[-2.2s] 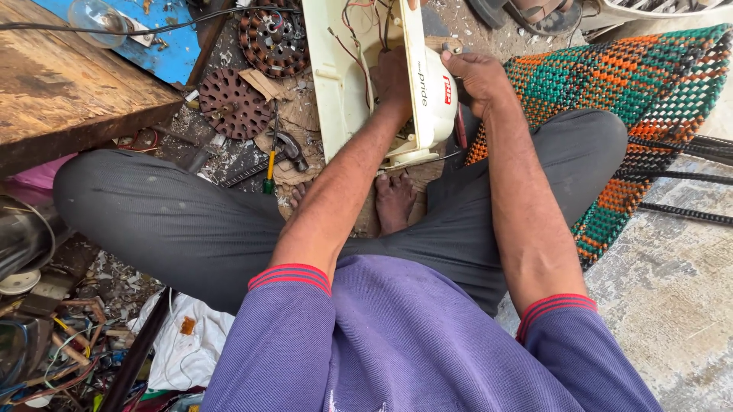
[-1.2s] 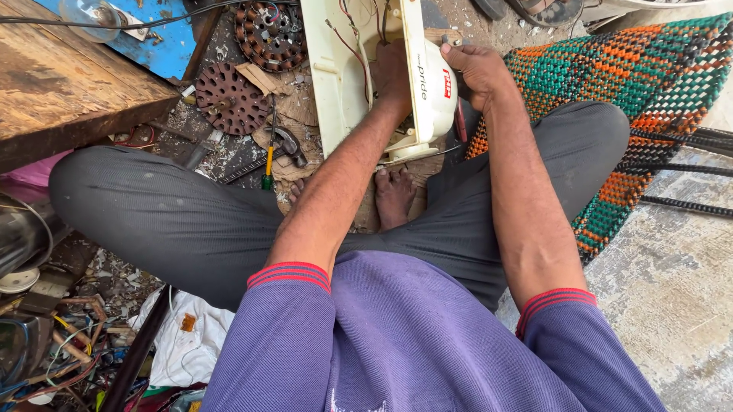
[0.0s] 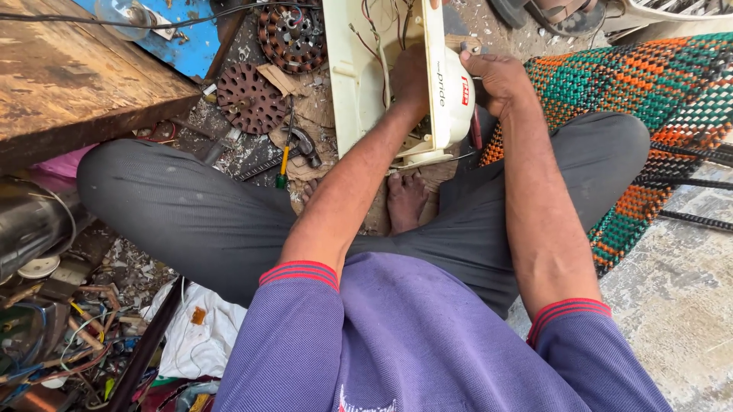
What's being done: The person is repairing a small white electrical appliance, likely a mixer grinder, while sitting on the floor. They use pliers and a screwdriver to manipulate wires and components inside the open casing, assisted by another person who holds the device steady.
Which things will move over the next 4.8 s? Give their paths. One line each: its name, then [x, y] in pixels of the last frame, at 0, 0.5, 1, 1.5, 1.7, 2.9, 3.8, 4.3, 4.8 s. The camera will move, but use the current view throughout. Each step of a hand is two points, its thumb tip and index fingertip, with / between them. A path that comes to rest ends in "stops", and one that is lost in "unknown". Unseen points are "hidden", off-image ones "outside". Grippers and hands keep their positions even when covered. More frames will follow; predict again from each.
cream mixer grinder body: [407, 76] [412, 73] [405, 75] [405, 75] [405, 75] [415, 72] [399, 80] [392, 64] [400, 68]
red-handled pliers: [476, 128] [476, 128] [476, 128] [476, 128] [476, 128] [476, 128] [476, 82] [500, 93] [461, 193]
left hand: [451, 53]/[447, 64] [461, 64]/[446, 71] [201, 71]/[191, 67] [230, 57]/[215, 58] [387, 118]/[393, 104] [429, 129]/[426, 112] [414, 123]/[420, 108] [398, 121]/[406, 115] [408, 128]/[414, 121]
right hand: [464, 53]/[459, 59] [466, 52]/[462, 59] [495, 90]/[507, 86] [485, 110]/[485, 119] [484, 116]/[478, 120] [471, 132]/[470, 124] [480, 107]/[483, 103] [480, 135]/[476, 122] [456, 235]/[443, 202]

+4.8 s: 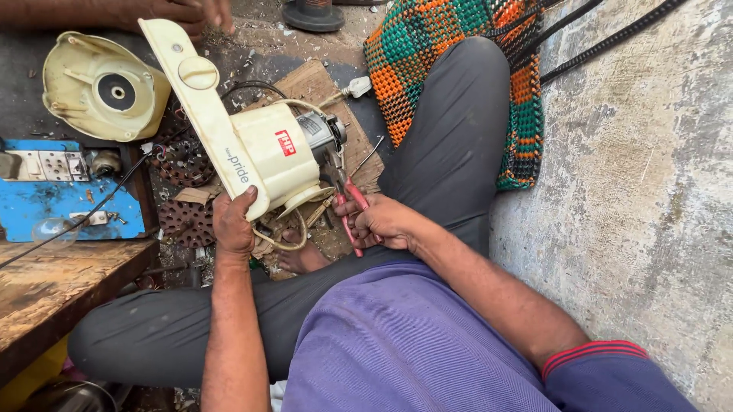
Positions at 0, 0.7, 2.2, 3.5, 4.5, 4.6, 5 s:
cream mixer grinder body: [246, 143] [263, 142] [270, 140] [288, 147] [318, 139] stops
red-handled pliers: [347, 197] [345, 202] [386, 125] hidden hidden hidden hidden
left hand: [252, 190]/[262, 178] [263, 186]/[274, 172] [232, 225]/[226, 218] [263, 236]/[259, 231] [262, 226]/[248, 222] [265, 225]/[251, 221] [257, 228]/[250, 228]
right hand: [361, 234]/[340, 214] [368, 224]/[352, 215] [373, 150]/[384, 146] [358, 147]/[347, 149] [358, 121]/[352, 123] [362, 117]/[354, 120] [359, 115]/[352, 113]

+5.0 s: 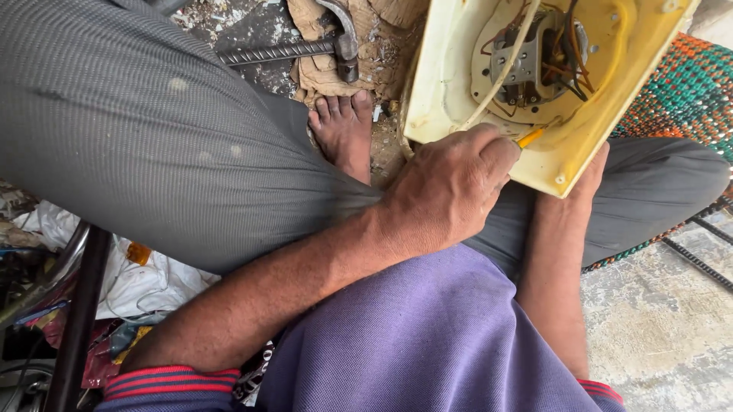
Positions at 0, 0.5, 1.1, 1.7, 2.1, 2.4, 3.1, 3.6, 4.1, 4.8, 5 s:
cream mixer grinder body: [533, 74] [541, 78] [538, 76] [534, 72] [504, 73] [502, 50] [499, 21] [508, 17] [494, 16] [493, 8] [510, 49]
green and yellow screwdriver: [528, 140] [529, 137] [530, 143] [536, 138] [540, 156] [548, 187] [519, 215] [529, 226] [517, 229] [505, 222] [360, 168]
left hand: [500, 172]/[499, 163] [496, 175]/[496, 169] [504, 199]/[501, 193] [503, 181]/[505, 161] [510, 187]/[496, 178] [509, 198]/[498, 188] [499, 219]/[490, 206] [512, 233]/[512, 208] [501, 231]/[506, 208] [472, 234]/[468, 208] [339, 201]/[296, 174]
right hand: [584, 129]/[577, 110] [596, 127]/[586, 103] [586, 122]/[577, 104] [571, 126]/[560, 109] [544, 123]/[533, 107] [531, 129]/[523, 115] [519, 130]/[514, 120] [530, 128]/[525, 116] [519, 128]/[519, 115] [535, 123]/[525, 113] [579, 142]/[565, 126]

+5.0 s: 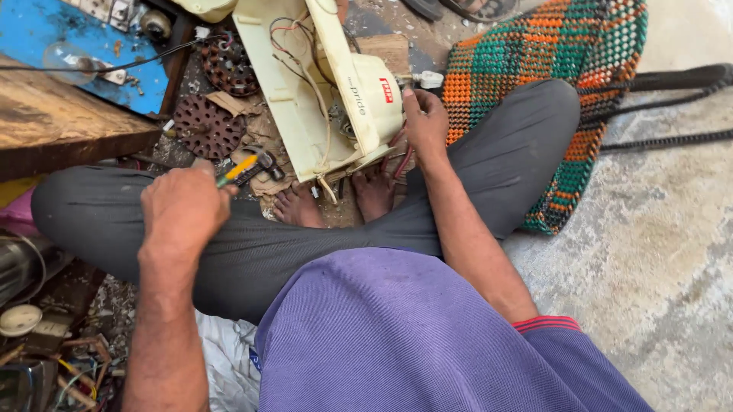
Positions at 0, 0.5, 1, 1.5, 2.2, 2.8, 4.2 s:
cream mixer grinder body: [332, 89] [342, 88] [357, 79] [366, 66] [357, 57] [352, 57] [355, 64]
left hand: [239, 189]/[213, 186] [321, 147]/[296, 129] [404, 122]/[387, 99] [344, 113]/[343, 92] [295, 103]/[310, 102] [310, 97]/[291, 72] [329, 77]/[288, 56]
right hand: [410, 95]/[410, 97] [434, 75]/[427, 89] [422, 75]/[410, 85] [446, 71]/[452, 74] [359, 104]/[390, 49] [443, 58]/[461, 27] [407, 61]/[415, 61]

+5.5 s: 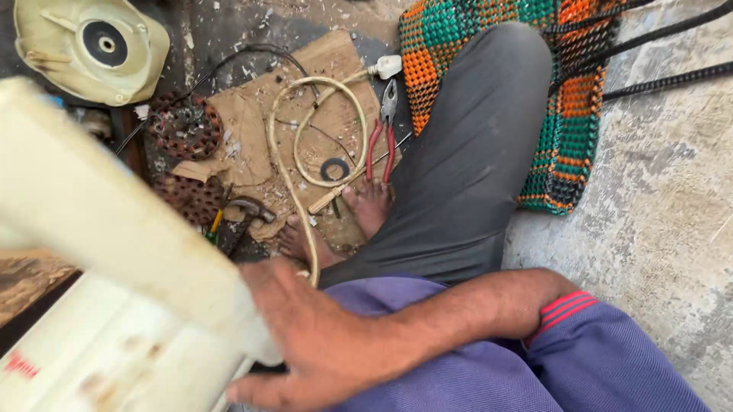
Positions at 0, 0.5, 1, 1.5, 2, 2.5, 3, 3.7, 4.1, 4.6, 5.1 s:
cream mixer grinder body: [126, 280] [166, 258] [352, 161] [347, 143] [351, 153] [330, 116] [319, 110] [320, 133] [313, 119] [319, 117] [331, 103]
left hand: [109, 301]/[132, 289] [105, 303]/[131, 277] [295, 144]/[292, 136] [284, 99]/[284, 87] [278, 85]/[284, 82] [261, 116]/[258, 105] [227, 140]/[221, 129] [249, 207]/[243, 200] [247, 205]/[244, 201] [239, 182]/[228, 173] [273, 159]/[265, 145]
right hand: [247, 387]/[246, 275] [260, 368]/[267, 255] [379, 167]/[348, 179] [357, 160]/[353, 165] [354, 163]/[352, 166] [342, 143]/[334, 133] [326, 146]/[339, 121] [263, 212]/[278, 167] [263, 193]/[270, 153] [263, 200]/[273, 150] [311, 130]/[311, 122]

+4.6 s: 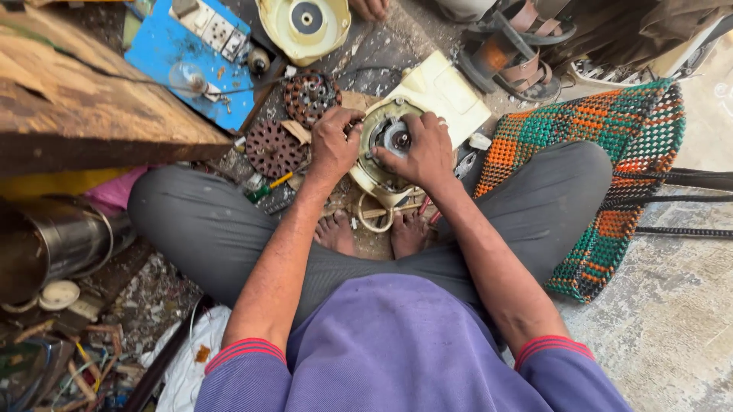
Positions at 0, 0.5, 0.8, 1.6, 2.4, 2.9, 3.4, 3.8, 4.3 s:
cream mixer grinder body: [415, 126] [429, 122] stops
left hand: [358, 127]/[358, 115] [434, 120]/[442, 106] [453, 142]/[454, 106] [441, 149]/[434, 126] [441, 152]/[438, 129] [457, 136]/[460, 119] [409, 99]/[414, 91] [430, 100]/[432, 93] [439, 95]/[440, 93]
right hand: [378, 150]/[407, 120] [459, 120]/[453, 117] [465, 127]/[463, 122] [450, 132]/[449, 127] [457, 132]/[457, 121] [462, 126]/[462, 101] [406, 149]/[430, 102] [400, 150]/[437, 103] [394, 144]/[436, 106]

